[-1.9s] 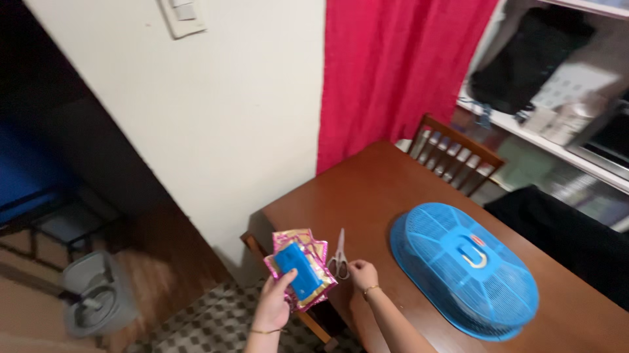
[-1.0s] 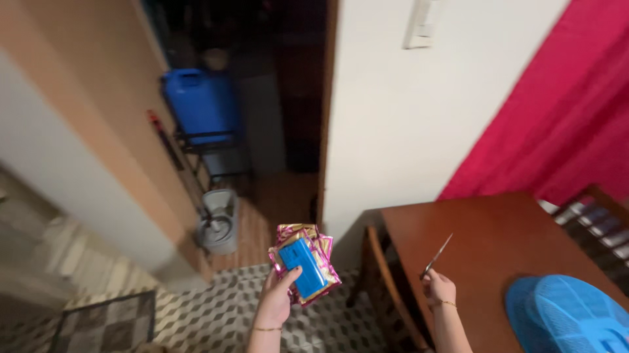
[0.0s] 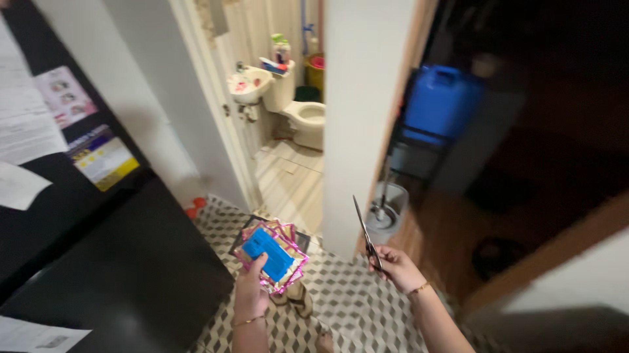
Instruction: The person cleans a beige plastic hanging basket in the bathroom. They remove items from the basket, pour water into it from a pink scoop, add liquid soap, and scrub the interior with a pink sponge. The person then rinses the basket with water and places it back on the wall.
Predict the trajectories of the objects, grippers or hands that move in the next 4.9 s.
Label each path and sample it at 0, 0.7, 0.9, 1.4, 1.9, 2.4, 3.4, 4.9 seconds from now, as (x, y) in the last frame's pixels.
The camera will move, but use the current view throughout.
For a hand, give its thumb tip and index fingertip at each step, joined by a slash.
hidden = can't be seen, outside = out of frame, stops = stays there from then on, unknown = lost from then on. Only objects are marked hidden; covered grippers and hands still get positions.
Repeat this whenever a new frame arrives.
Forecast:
pink and gold sachets: (280, 247) (218, 223) (212, 203) (222, 155) (254, 123) (268, 108) (271, 74) (256, 77)
blue wrapped soap bar: (268, 253) (204, 226) (199, 205) (210, 155) (245, 121) (261, 104) (267, 71) (260, 78)
large dark-handled scissors: (368, 237) (279, 198) (271, 187) (285, 150) (292, 121) (292, 110) (291, 73) (273, 81)
left hand: (263, 255)/(262, 245) (198, 226)/(201, 223) (194, 204)/(196, 199) (206, 152)/(211, 148) (241, 117)/(244, 116) (259, 101)/(263, 101) (265, 69)/(265, 68) (260, 77)/(257, 80)
right hand: (373, 259)/(369, 256) (286, 207)/(283, 209) (274, 194)/(272, 197) (285, 157)/(284, 161) (293, 128)/(292, 131) (292, 115)/(292, 119) (291, 77)/(291, 80) (276, 83)/(276, 83)

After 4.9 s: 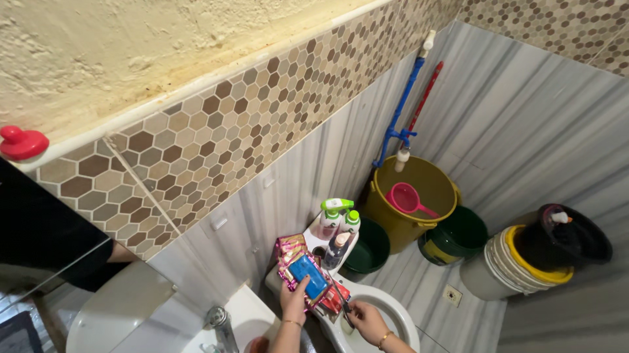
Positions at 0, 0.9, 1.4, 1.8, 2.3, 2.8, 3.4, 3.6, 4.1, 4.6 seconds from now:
pink and gold sachets: (298, 263) (296, 253) (295, 254) (306, 263) (306, 276) (306, 276) (306, 276) (306, 276) (306, 276) (301, 271)
blue wrapped soap bar: (309, 277) (312, 270) (313, 274) (308, 275) (319, 240) (315, 238) (280, 326) (264, 328) (237, 313) (245, 303)
large dark-handled scissors: (341, 299) (334, 292) (333, 289) (328, 285) (329, 285) (333, 281) (323, 286) (325, 289) (323, 286) (319, 283)
left hand: (307, 277)/(299, 271) (312, 272)/(307, 257) (325, 287)/(305, 258) (318, 286)/(296, 260) (323, 257)/(314, 230) (320, 258)/(313, 229) (297, 335)/(274, 311) (282, 330)/(259, 311) (267, 311)/(261, 299) (304, 274)/(291, 272)
right hand: (348, 315)/(346, 310) (339, 305)/(340, 303) (338, 302)/(340, 295) (335, 301)/(337, 297) (337, 300)/(338, 296) (339, 294)/(340, 290) (332, 301)/(333, 294) stops

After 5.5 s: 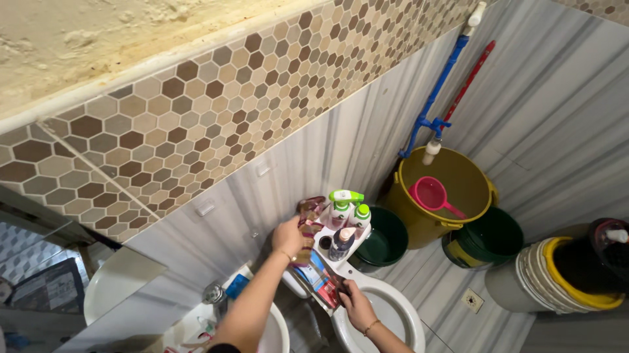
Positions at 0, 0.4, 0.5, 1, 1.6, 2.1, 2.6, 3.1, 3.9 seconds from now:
pink and gold sachets: (309, 222) (322, 215) (324, 215) (294, 225) (320, 221) (307, 228) stops
large dark-handled scissors: (333, 280) (335, 280) (336, 281) (336, 279) (338, 284) (335, 288) (319, 280) (323, 273) (322, 276)
white and blue toothpaste tube: (303, 282) (303, 282) (303, 282) (303, 282) (303, 282) (303, 282) (293, 261) (298, 260) (308, 260)
left hand: (305, 232)/(302, 223) (310, 214)/(310, 215) (314, 212)/(312, 215) (320, 213)/(317, 215) (318, 222)/(317, 220) (306, 242)/(304, 231) (312, 296)/(310, 274) (314, 299)/(311, 276) (389, 310)/(387, 277)
right hand: (341, 294)/(343, 285) (342, 294)/(344, 285) (342, 294)/(344, 285) (343, 293)/(344, 285) (343, 297)/(346, 288) (341, 297)/(345, 288) (321, 288)/(324, 277) (325, 289)/(327, 274) (469, 344)/(488, 331)

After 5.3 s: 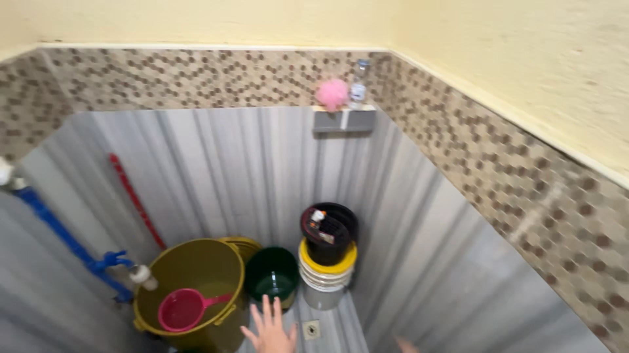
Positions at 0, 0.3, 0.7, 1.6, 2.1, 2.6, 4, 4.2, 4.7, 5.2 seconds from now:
left hand: (295, 327)/(275, 299) (267, 265)/(242, 246) (241, 240)/(213, 222) outside unknown
right hand: (372, 312)/(376, 287) (333, 228)/(333, 206) (288, 181)/(285, 159) (187, 333)/(139, 322) outside outside unknown

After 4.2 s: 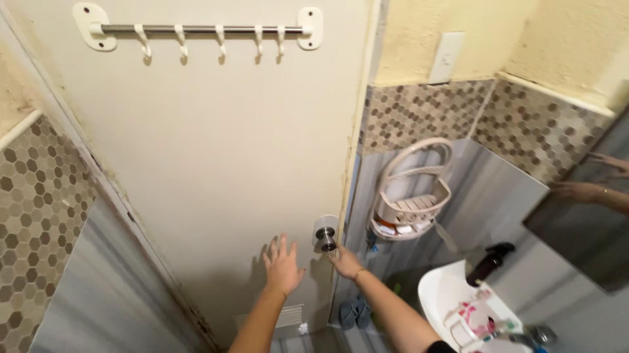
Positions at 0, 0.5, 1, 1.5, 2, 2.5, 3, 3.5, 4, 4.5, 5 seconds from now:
cream door with metal knob: (221, 162) (227, 128) (243, 116) (253, 114) (298, 150) stops
beige plastic hanging basket: (411, 194) (411, 194) (411, 194) (411, 194) (411, 194) (434, 203) (425, 204) (419, 202) (413, 200) (411, 193) (407, 201)
left hand: (303, 269)/(294, 241) (299, 244)/(286, 219) (300, 245)/(292, 225) (309, 246)/(303, 226) (366, 232)/(361, 220) (417, 203)/(408, 190) (400, 219)/(388, 214) (399, 209)/(395, 215) (397, 211)/(395, 219) (396, 208)/(391, 217) (395, 204)/(374, 198)
right hand: (327, 254)/(334, 238) (324, 224)/(334, 224) (327, 219)/(340, 212) (333, 215)/(345, 213) (392, 254)/(403, 245) (451, 263)/(461, 256) (434, 238)/(437, 232) (438, 218)/(433, 220) (437, 214)/(433, 220) (437, 207)/(431, 214) (439, 214)/(433, 222)

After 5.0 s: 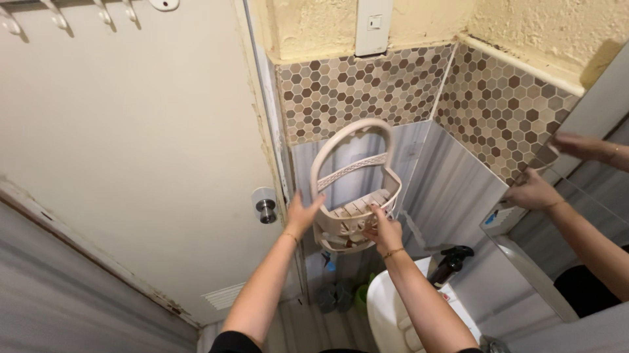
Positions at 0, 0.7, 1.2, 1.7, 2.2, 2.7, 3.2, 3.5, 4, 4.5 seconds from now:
beige plastic hanging basket: (356, 188) (353, 192) (366, 181) (388, 170) (383, 177) (381, 179) (385, 179) (390, 175) (391, 179) (394, 181)
small blue-handled scissors: (328, 261) (328, 261) (328, 261) (357, 266) (391, 271) (424, 318) (411, 318) stops
left hand: (323, 196)/(305, 189) (320, 172)/(324, 172) (337, 156)/(340, 160) (359, 143)/(361, 149) (357, 151)/(360, 151) (355, 153)/(358, 158) (356, 151)/(360, 154) (366, 148)/(367, 155) (368, 150)/(368, 155) (372, 152)/(371, 158)
right hand: (373, 206)/(371, 215) (389, 216)/(382, 220) (349, 247)/(351, 243) (343, 259)/(349, 245) (382, 272)/(386, 279) (415, 312)/(418, 324) (422, 253)/(427, 251) (374, 228)/(383, 216) (364, 226)/(384, 201) (379, 234)/(397, 219)

